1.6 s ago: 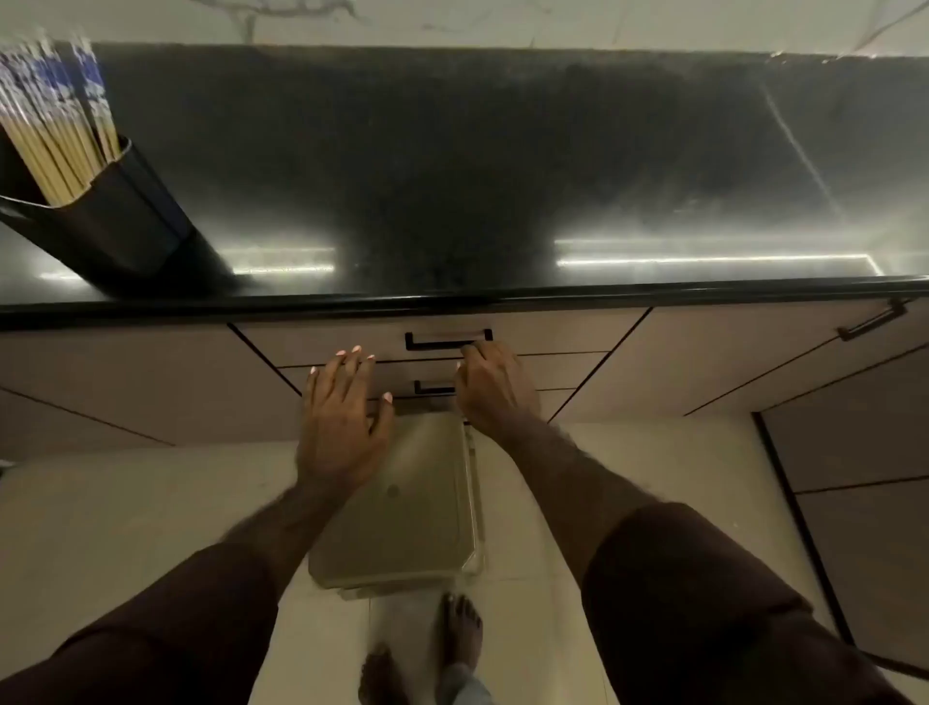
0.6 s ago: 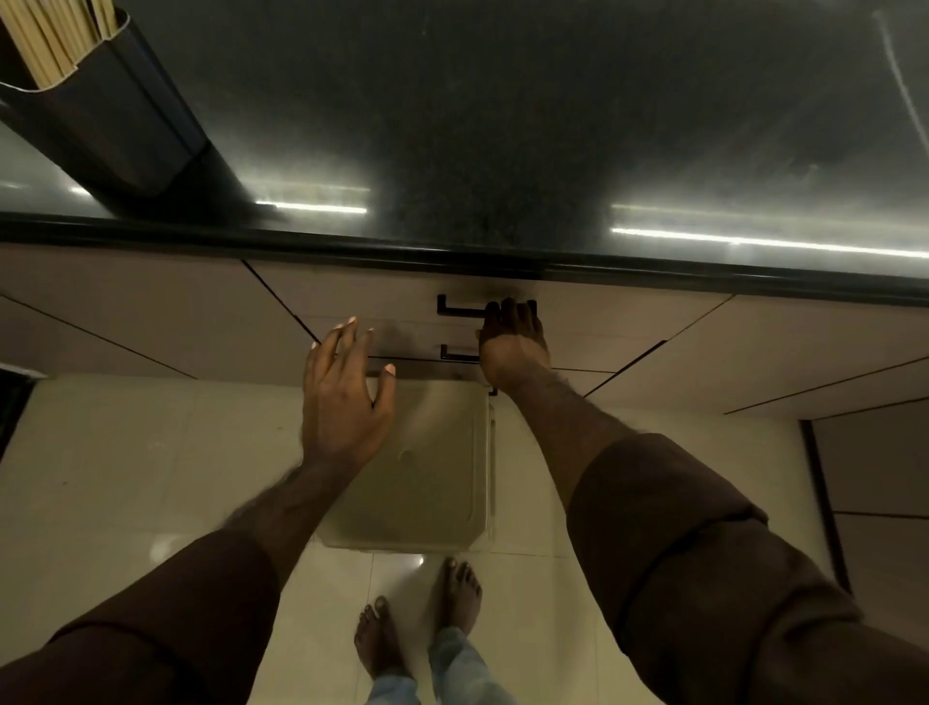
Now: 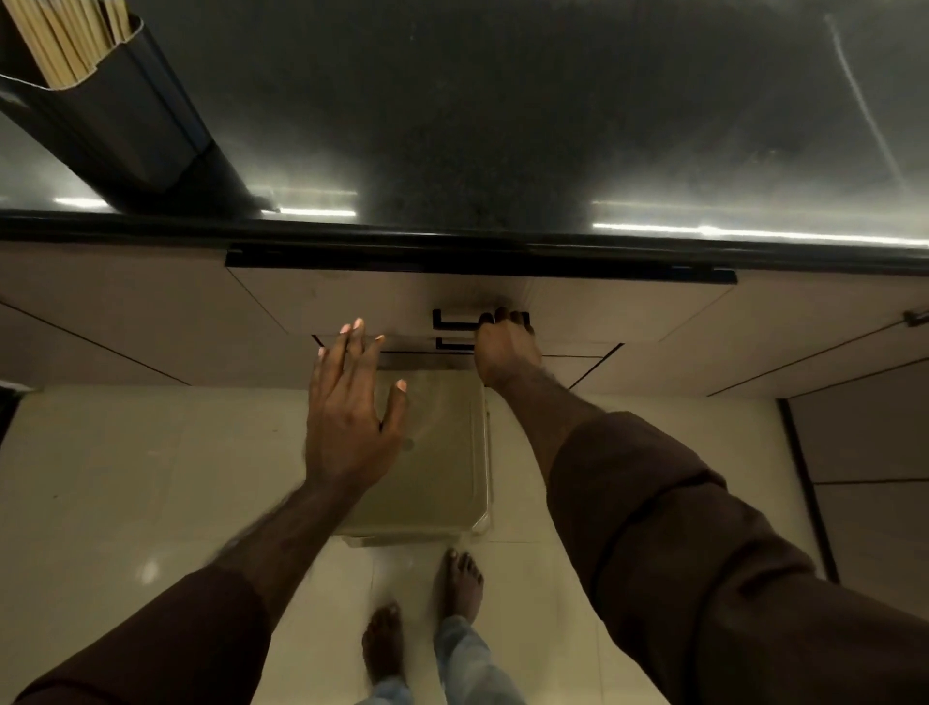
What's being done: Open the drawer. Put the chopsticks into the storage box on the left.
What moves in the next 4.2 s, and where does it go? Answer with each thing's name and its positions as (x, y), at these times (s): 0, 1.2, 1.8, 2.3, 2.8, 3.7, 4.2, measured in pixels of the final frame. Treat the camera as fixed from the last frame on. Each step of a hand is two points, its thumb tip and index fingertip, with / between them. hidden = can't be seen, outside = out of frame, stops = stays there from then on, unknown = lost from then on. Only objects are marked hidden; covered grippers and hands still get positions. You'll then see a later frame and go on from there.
kitchen drawer with black handle: (479, 302) (476, 401) (478, 417) (463, 414) stops
left hand: (398, 383)/(375, 334) (401, 611)/(383, 530) (393, 640)/(368, 558) (360, 659)/(323, 550) (60, 580)/(28, 462) outside outside
right hand: (490, 341)/(490, 317) (482, 602)/(484, 566) (472, 627)/(475, 613) (431, 613)/(450, 579) (158, 535)/(215, 492) outside outside

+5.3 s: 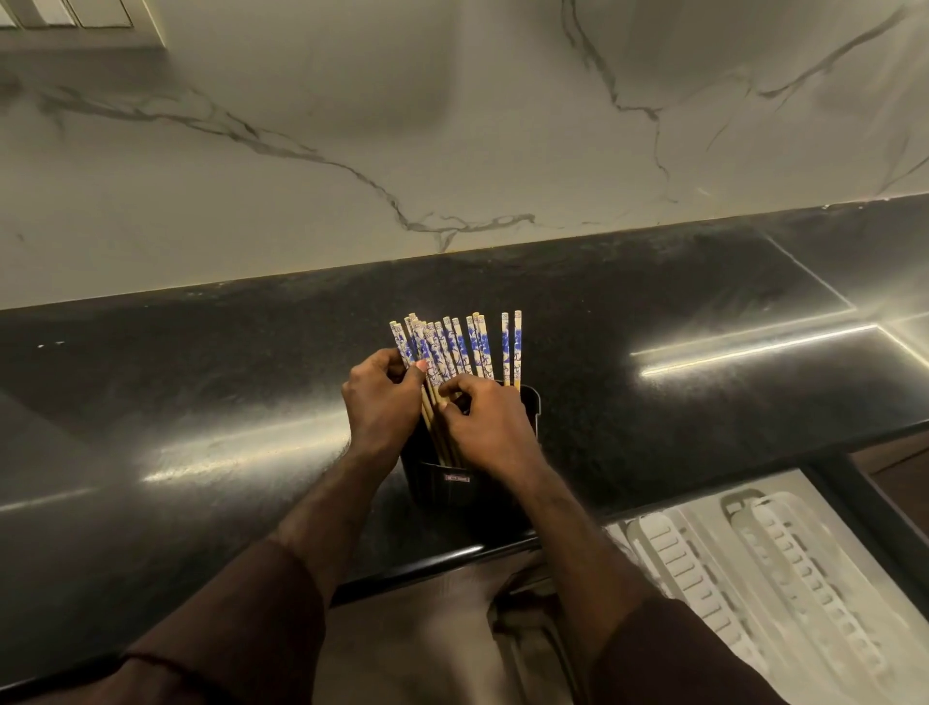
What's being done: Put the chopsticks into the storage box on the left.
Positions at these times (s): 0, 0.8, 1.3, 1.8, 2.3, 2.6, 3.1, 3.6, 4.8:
bunch of blue-patterned wooden chopsticks: (428, 395) (426, 396) (429, 372) (479, 357) (652, 482) (797, 555) (808, 613) (738, 637) (692, 593)
left hand: (422, 358)/(417, 355) (416, 366)/(417, 360) (419, 334)/(416, 319) (445, 287)/(443, 274) (653, 420)/(654, 408) (841, 505)/(848, 496) (848, 586)/(844, 586) (756, 601)/(757, 601) (700, 547)/(713, 564)
right hand: (441, 402)/(437, 384) (440, 410)/(437, 394) (437, 383)/(430, 366) (508, 413)/(489, 396) (714, 591)/(682, 603) outside outside outside (752, 643)/(741, 640)

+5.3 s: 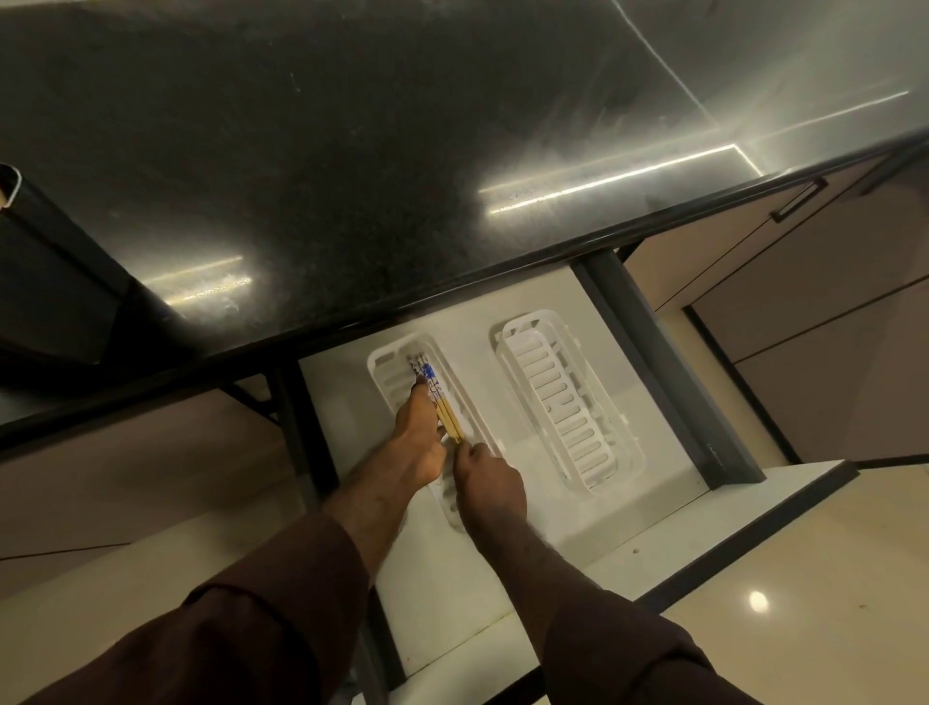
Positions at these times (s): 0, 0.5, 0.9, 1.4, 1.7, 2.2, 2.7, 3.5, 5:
left hand: (425, 379)/(450, 395) (431, 381)/(456, 403) (423, 379)/(448, 405) (416, 369)/(435, 381) (324, 357)/(351, 354) outside outside outside outside
right hand: (457, 472)/(463, 444) (475, 466)/(469, 467) (469, 462)/(464, 447) (439, 398)/(454, 375) (352, 379)/(376, 367) outside outside outside outside

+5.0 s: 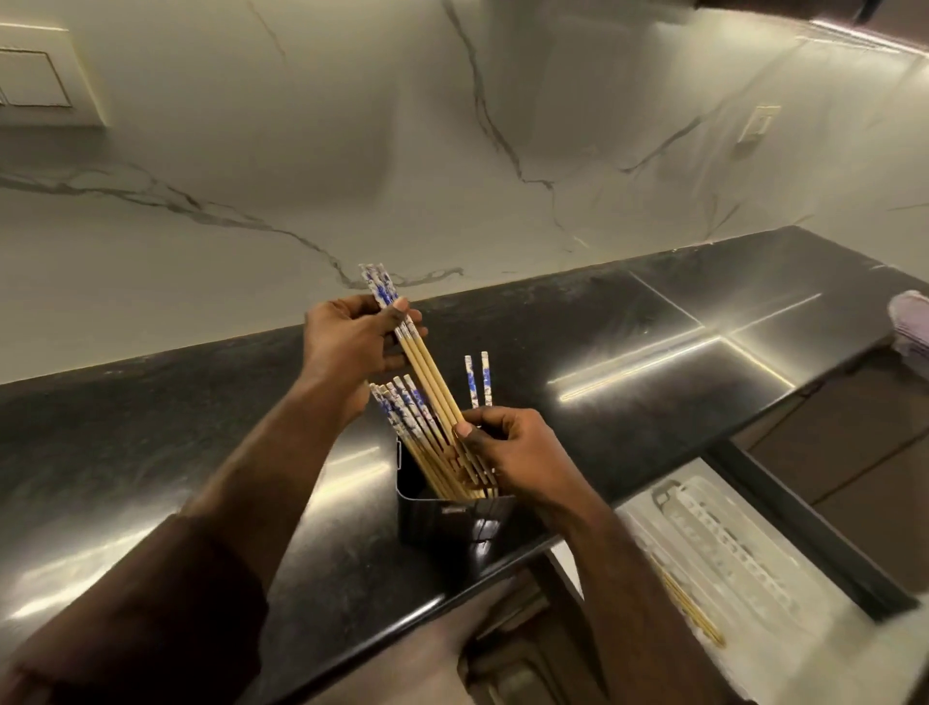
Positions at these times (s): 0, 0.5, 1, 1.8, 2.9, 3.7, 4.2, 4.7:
bunch of blue-patterned wooden chopsticks: (427, 372) (576, 437) (881, 568) (775, 598) (649, 575) (647, 572) (650, 573) (653, 565)
left hand: (401, 303)/(404, 307) (580, 366)/(575, 362) outside (757, 549)/(775, 560) (637, 538)/(660, 543) (636, 541)/(664, 545) (639, 541)/(666, 546) (667, 531)/(665, 546)
right hand: (463, 425)/(448, 422) (654, 534)/(627, 531) outside (883, 650)/(876, 663) (692, 615)/(692, 612) (680, 598)/(678, 597) (689, 602)/(687, 618) (712, 576)/(709, 571)

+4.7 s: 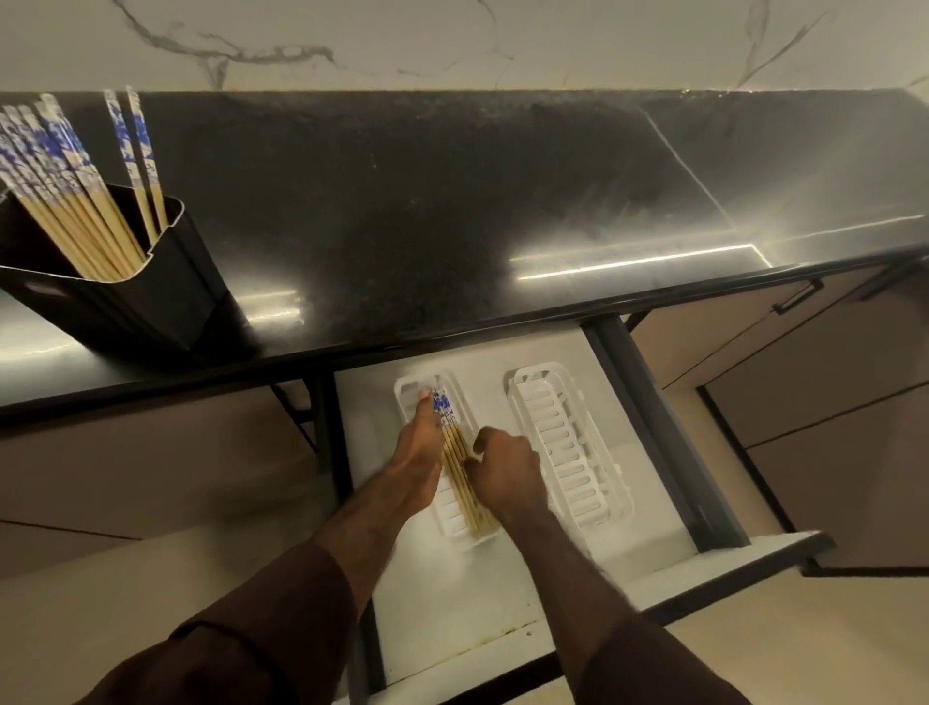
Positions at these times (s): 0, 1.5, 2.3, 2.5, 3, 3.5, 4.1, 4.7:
bunch of blue-patterned wooden chopsticks: hidden hidden hidden outside (10, 202) (10, 196) outside outside
left hand: (431, 396)/(450, 417) outside outside outside (19, 153)/(21, 149) (25, 153)/(20, 139) (30, 145)/(14, 142) outside
right hand: (470, 455)/(476, 450) outside outside outside (1, 182)/(22, 176) (15, 182)/(32, 177) (15, 172)/(34, 157) (4, 179)/(15, 167)

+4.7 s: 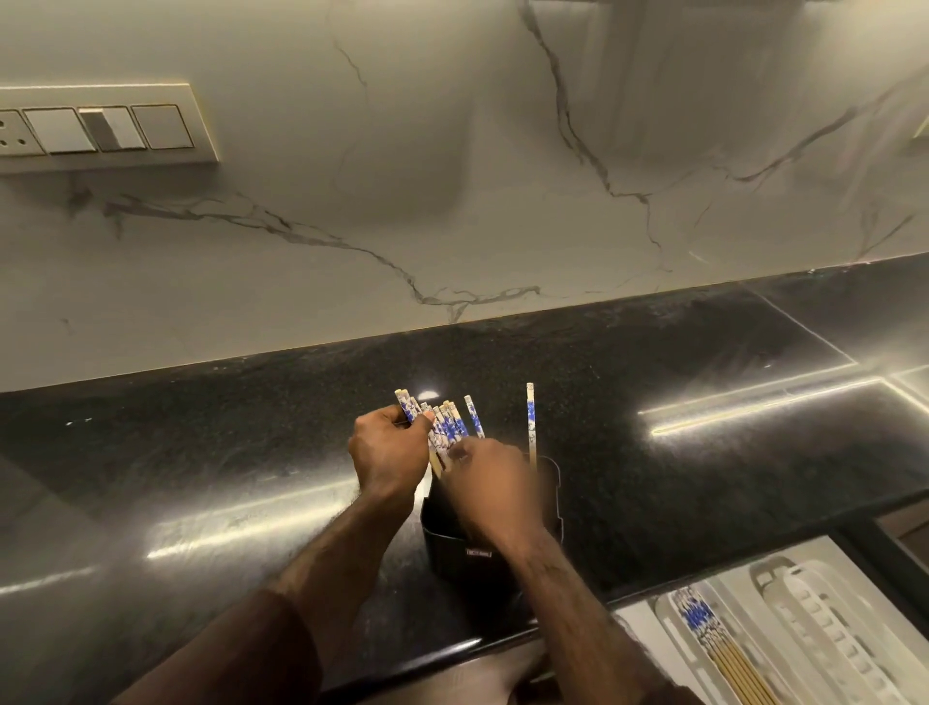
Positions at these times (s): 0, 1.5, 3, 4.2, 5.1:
bunch of blue-patterned wooden chopsticks: (437, 464) (617, 683) outside (768, 687) (742, 675)
left hand: (426, 410)/(427, 409) (585, 499)/(585, 484) (857, 663)/(844, 658) (774, 677)/(768, 663) (767, 679)/(759, 674)
right hand: (450, 462)/(446, 447) outside outside outside outside

